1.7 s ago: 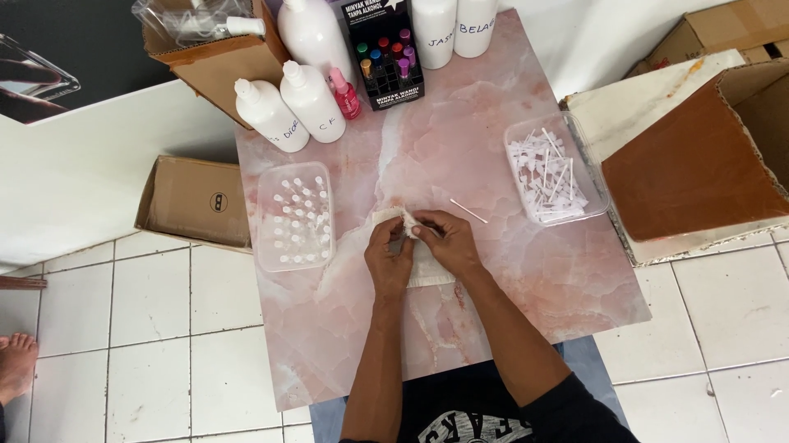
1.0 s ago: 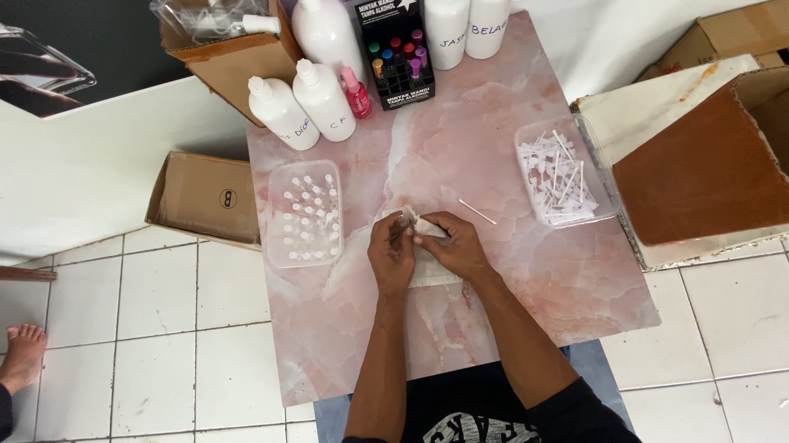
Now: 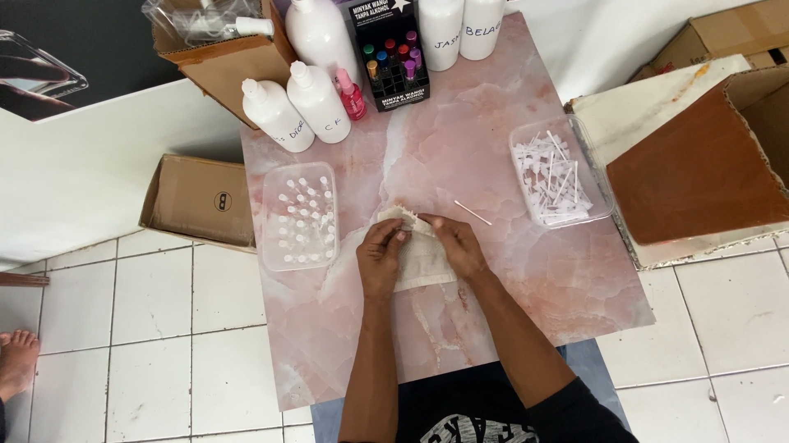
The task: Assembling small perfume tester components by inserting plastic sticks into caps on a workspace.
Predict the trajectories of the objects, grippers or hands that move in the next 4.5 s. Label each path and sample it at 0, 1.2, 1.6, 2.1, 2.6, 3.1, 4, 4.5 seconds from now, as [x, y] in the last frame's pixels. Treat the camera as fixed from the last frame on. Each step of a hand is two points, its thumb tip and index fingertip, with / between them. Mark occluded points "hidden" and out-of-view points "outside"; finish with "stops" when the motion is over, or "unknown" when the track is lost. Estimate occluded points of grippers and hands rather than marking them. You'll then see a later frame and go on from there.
right hand: [434, 220]/[416, 218] [409, 240]/[405, 226] [428, 223]/[420, 214] [414, 233]/[405, 221] [412, 230]/[408, 221] [412, 231]/[406, 225] [401, 236]/[394, 224] [400, 232]/[400, 220]

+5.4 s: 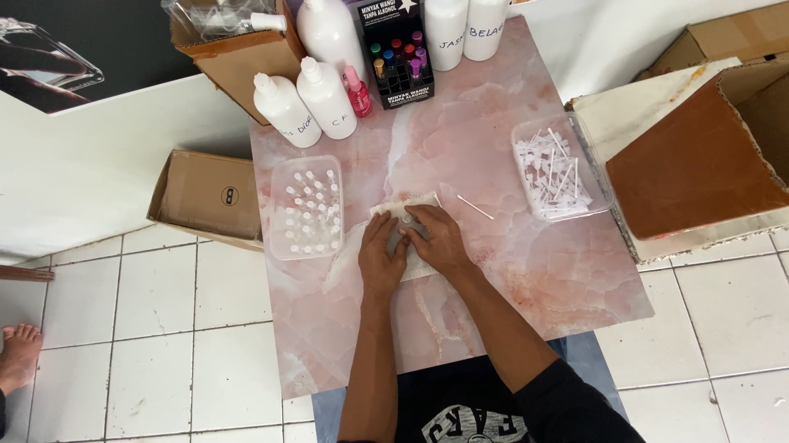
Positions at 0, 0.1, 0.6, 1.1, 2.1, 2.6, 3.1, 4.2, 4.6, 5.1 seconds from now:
white cotton swab stick: [476, 207] [476, 207] [473, 206] [448, 214] [433, 225] [423, 224] [419, 224] [434, 212] [416, 220] [413, 225]
left hand: [406, 239]/[397, 220] [406, 239]/[395, 219] [419, 226]/[394, 210] [412, 226]/[404, 212] [419, 229]/[414, 217] [416, 232]/[408, 216] [404, 229]/[400, 216] [400, 226]/[398, 214] [396, 226]/[393, 212] [403, 229]/[391, 215]
right hand: [404, 227]/[404, 208] [404, 227]/[406, 207] [473, 214]/[481, 196] [457, 213]/[456, 216] [442, 223]/[439, 224] [438, 218]/[428, 223] [431, 223]/[420, 224] [430, 214]/[444, 196] [422, 221]/[423, 219] [422, 223]/[416, 223]

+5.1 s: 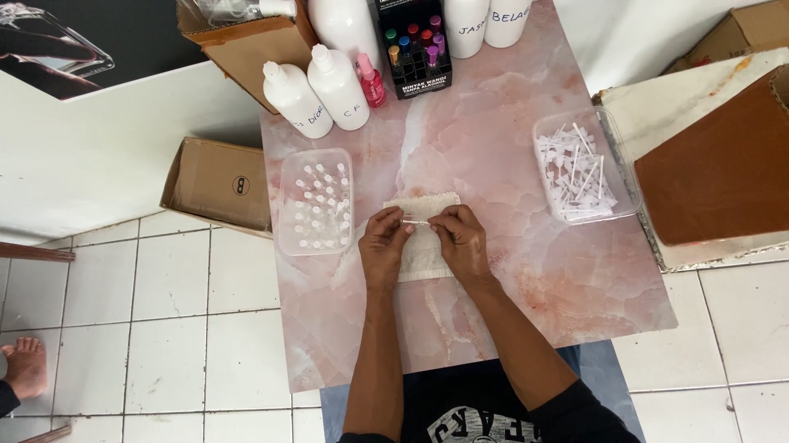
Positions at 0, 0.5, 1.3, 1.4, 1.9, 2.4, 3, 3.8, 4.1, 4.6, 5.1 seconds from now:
white cotton swab stick: [424, 223] [420, 224] [422, 221] [423, 222] [422, 221] [421, 222] [421, 224] [449, 210] [458, 205] [455, 210] [433, 217]
right hand: [434, 220]/[428, 221] [432, 223]/[423, 223] [431, 223]/[425, 224] [432, 222]/[426, 224] [431, 221]/[424, 222] [430, 222]/[423, 222] [430, 223]/[423, 224] [446, 214]/[443, 213] [447, 215]/[465, 193] [450, 213]/[467, 190] [438, 218]/[438, 218]

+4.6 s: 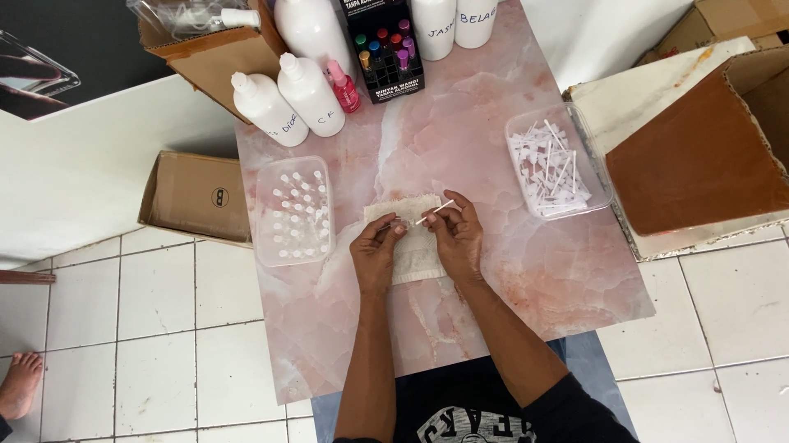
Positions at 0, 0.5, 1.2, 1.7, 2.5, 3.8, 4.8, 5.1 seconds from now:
white cotton swab stick: [435, 212] [413, 220] [404, 227] stops
right hand: [430, 215]/[446, 191] [419, 221]/[419, 220] [413, 227]/[406, 227] [412, 228]/[403, 230] [414, 226]/[407, 224] [414, 224]/[406, 227] [418, 226]/[404, 227] [412, 228]/[402, 229]

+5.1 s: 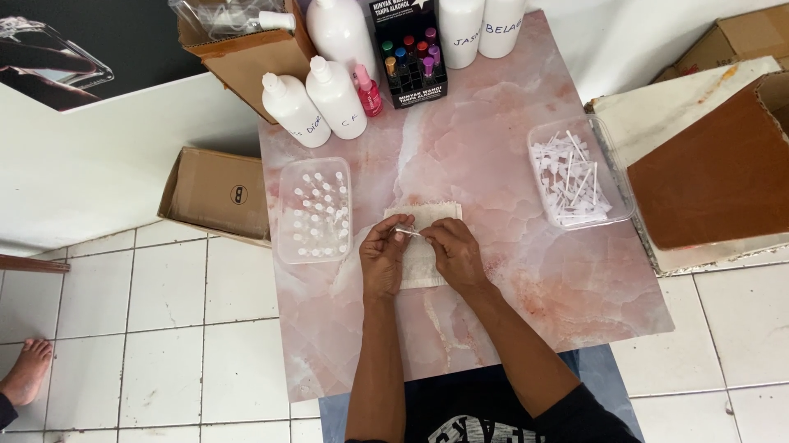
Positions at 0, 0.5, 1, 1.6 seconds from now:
small clear glass vial: [402, 230] [405, 225] [409, 230] [418, 234]
white cotton swab stick: [417, 234] [425, 225] [425, 229] [436, 224]
left hand: [405, 233]/[399, 217] [403, 228]/[398, 218] [411, 230]/[408, 217] [420, 233]/[417, 224]
right hand: [429, 233]/[420, 234] [438, 227]/[431, 227] [436, 228]/[430, 226] [441, 216]/[448, 210]

